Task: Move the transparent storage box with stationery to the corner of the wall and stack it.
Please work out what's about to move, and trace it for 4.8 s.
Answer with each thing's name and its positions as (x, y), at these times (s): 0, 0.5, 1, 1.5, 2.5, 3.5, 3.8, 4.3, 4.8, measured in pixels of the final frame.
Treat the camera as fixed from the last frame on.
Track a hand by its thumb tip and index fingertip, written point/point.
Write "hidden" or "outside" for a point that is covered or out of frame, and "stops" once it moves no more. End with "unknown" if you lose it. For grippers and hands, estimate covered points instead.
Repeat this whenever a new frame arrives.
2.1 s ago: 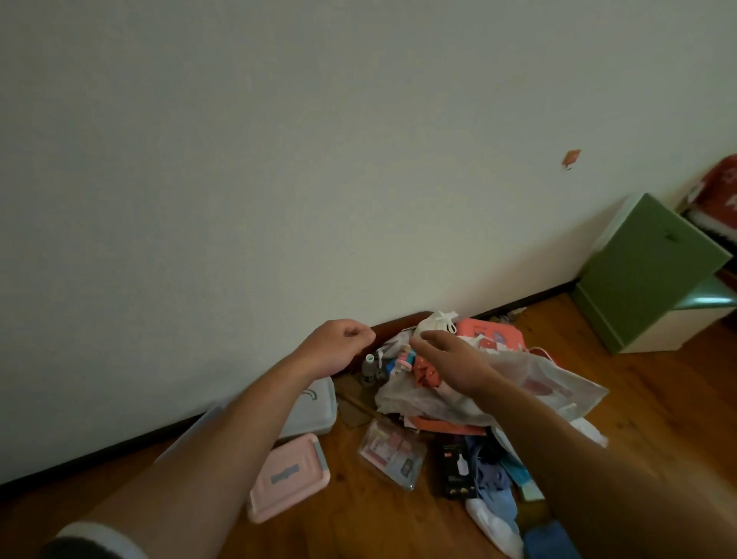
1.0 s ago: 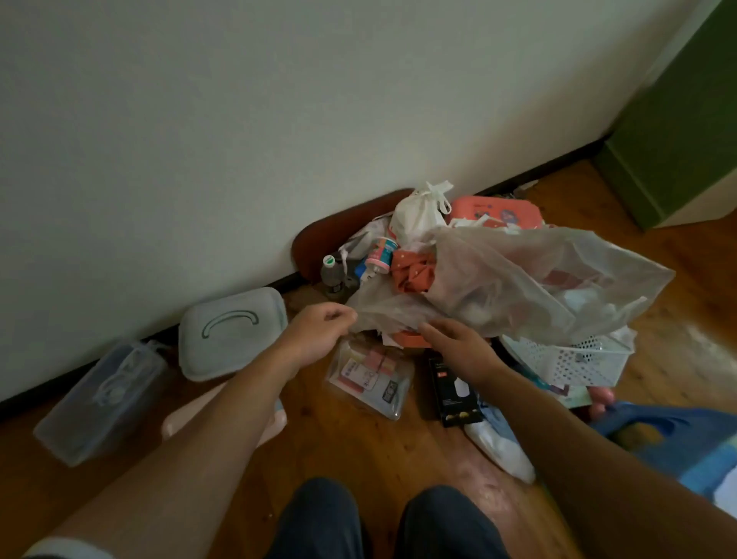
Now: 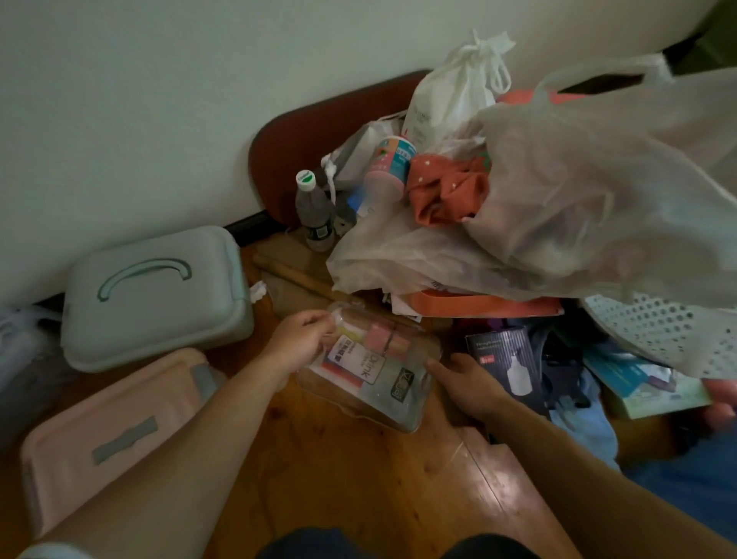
transparent stationery storage box: (370, 367) (371, 366) (372, 366) (373, 365) (372, 395) hidden hidden hidden hidden
left hand: (333, 314)/(335, 311) (327, 313)/(309, 304) (348, 332)/(332, 323) (353, 335)/(333, 332) (339, 367)/(322, 363) unknown
right hand: (427, 355)/(440, 356) (413, 360)/(442, 368) (406, 358)/(425, 368) (397, 365)/(417, 361) (401, 387)/(421, 376) unknown

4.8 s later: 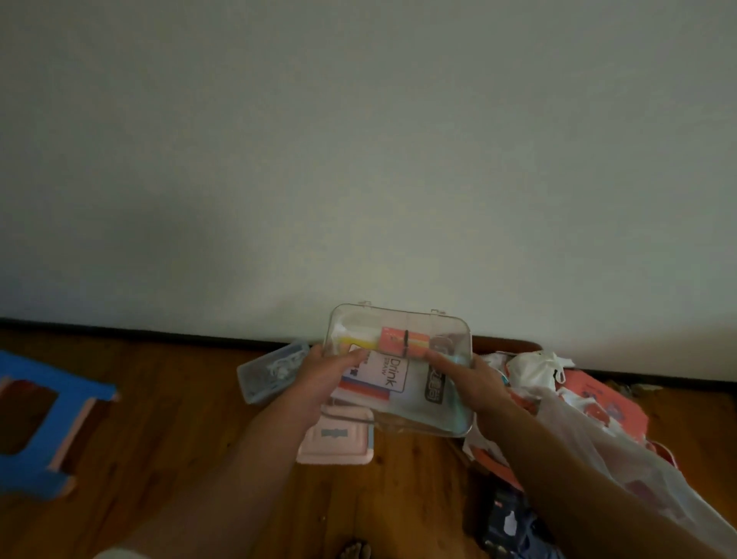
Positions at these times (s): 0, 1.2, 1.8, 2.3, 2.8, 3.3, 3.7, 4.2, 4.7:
transparent stationery storage box: (397, 370) outside hidden hidden hidden hidden hidden hidden hidden
left hand: (368, 352)/(351, 347) outside unknown
right hand: (427, 351)/(431, 356) outside unknown

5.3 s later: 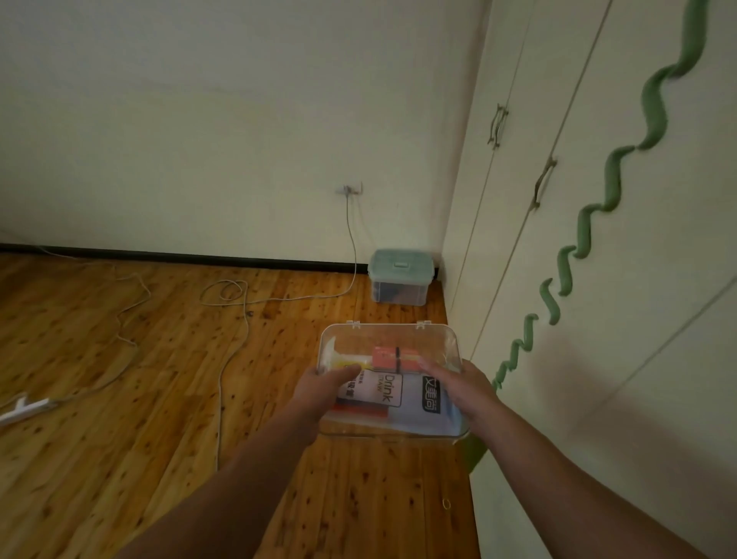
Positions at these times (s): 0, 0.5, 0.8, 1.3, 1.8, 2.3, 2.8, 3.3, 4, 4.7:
transparent stationery storage box: (391, 382) (362, 302) (346, 265) (358, 232) (387, 202) (395, 186) (388, 166) (396, 164) (408, 183) (404, 214)
left hand: (359, 365)/(340, 367) (339, 291)/(324, 299) (325, 257)/(314, 263) (340, 226)/(330, 235) (370, 199)/(361, 203) (379, 184)/(372, 193) (376, 163)/(369, 172) (384, 162)/(378, 171) (397, 181)/(392, 185) (392, 210)/(393, 216)
right hand: (416, 354)/(428, 360) (380, 282)/(394, 292) (363, 247)/(375, 256) (372, 218)/(379, 226) (398, 192)/(403, 199) (406, 175)/(412, 180) (399, 156)/(410, 162) (406, 156)/(416, 161) (416, 177)/(421, 186) (412, 213)/(417, 215)

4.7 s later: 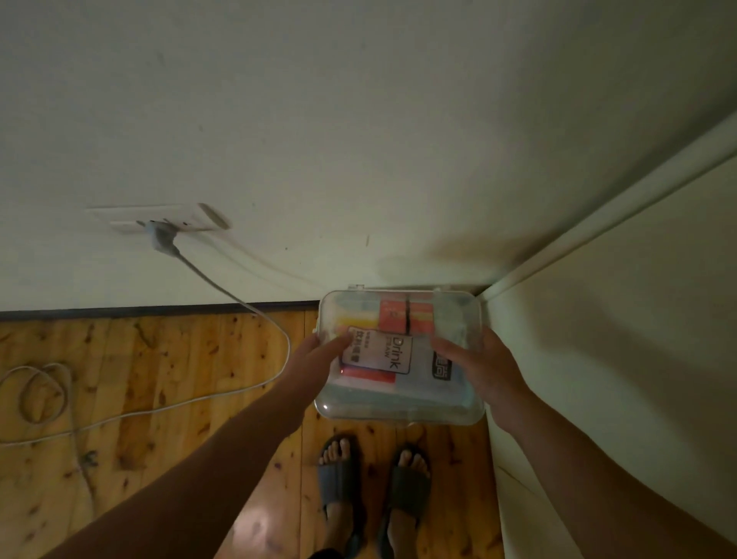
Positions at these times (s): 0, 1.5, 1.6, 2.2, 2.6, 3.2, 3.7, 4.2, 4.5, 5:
transparent stationery storage box: (398, 355) (384, 350) stops
left hand: (350, 332)/(355, 337) (351, 335)/(351, 337) (351, 334)/(351, 337) (354, 339)/(354, 337) (347, 341)/(350, 341) (339, 339)/(335, 335) (339, 324)/(344, 320) (340, 332)/(330, 308) (328, 364)/(321, 327) outside/(336, 392)
right hand: (430, 339)/(447, 327) (403, 335)/(416, 330) (403, 335)/(415, 331) (405, 338)/(418, 332) (409, 344)/(421, 334) (415, 343)/(426, 331) (421, 332)/(431, 319) (410, 335)/(425, 313) (384, 369)/(414, 326) outside/(563, 448)

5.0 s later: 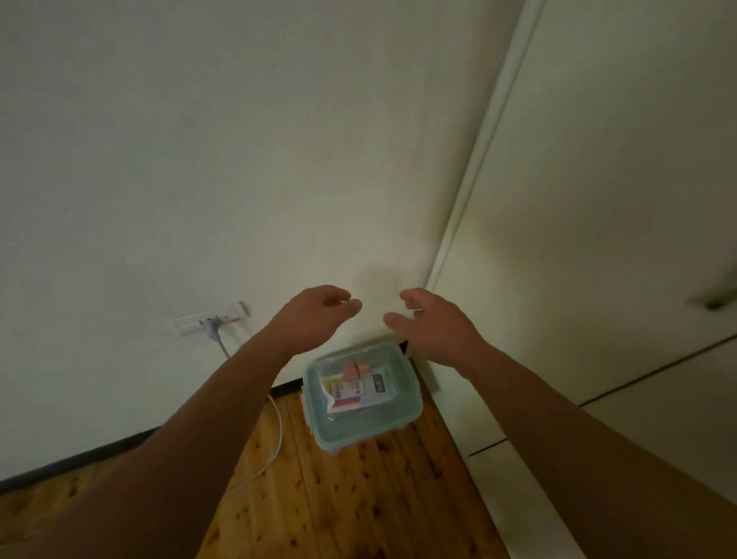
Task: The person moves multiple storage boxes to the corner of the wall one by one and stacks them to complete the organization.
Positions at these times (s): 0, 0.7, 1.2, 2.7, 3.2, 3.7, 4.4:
left hand: (361, 299)/(352, 295) (705, 399)/(642, 359) outside unknown
right hand: (383, 309)/(398, 287) (736, 438)/(714, 365) outside unknown

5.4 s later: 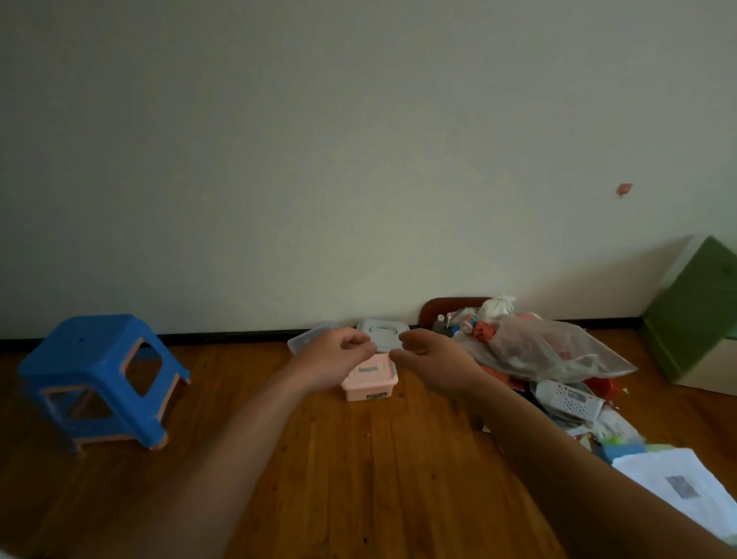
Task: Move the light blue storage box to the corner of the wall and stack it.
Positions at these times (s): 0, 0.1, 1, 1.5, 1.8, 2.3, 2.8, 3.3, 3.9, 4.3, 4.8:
left hand: (376, 343)/(372, 337) (372, 330)/(369, 327) (398, 250)/(397, 252) (404, 227)/(403, 230) (393, 216)/(393, 219) (370, 210)/(371, 213) (376, 234)/(375, 238) (377, 276)/(377, 279) (375, 305)/(376, 307) (373, 315)/(366, 313) (370, 325)/(355, 322)
right hand: (388, 349)/(398, 328) (382, 336)/(393, 320) (420, 247)/(422, 244) (424, 226)/(426, 227) (414, 217)/(416, 219) (390, 213)/(394, 215) (395, 239)/(398, 241) (395, 283)/(399, 285) (394, 310)/(398, 311) (396, 316)/(403, 318) (393, 326)/(408, 325)

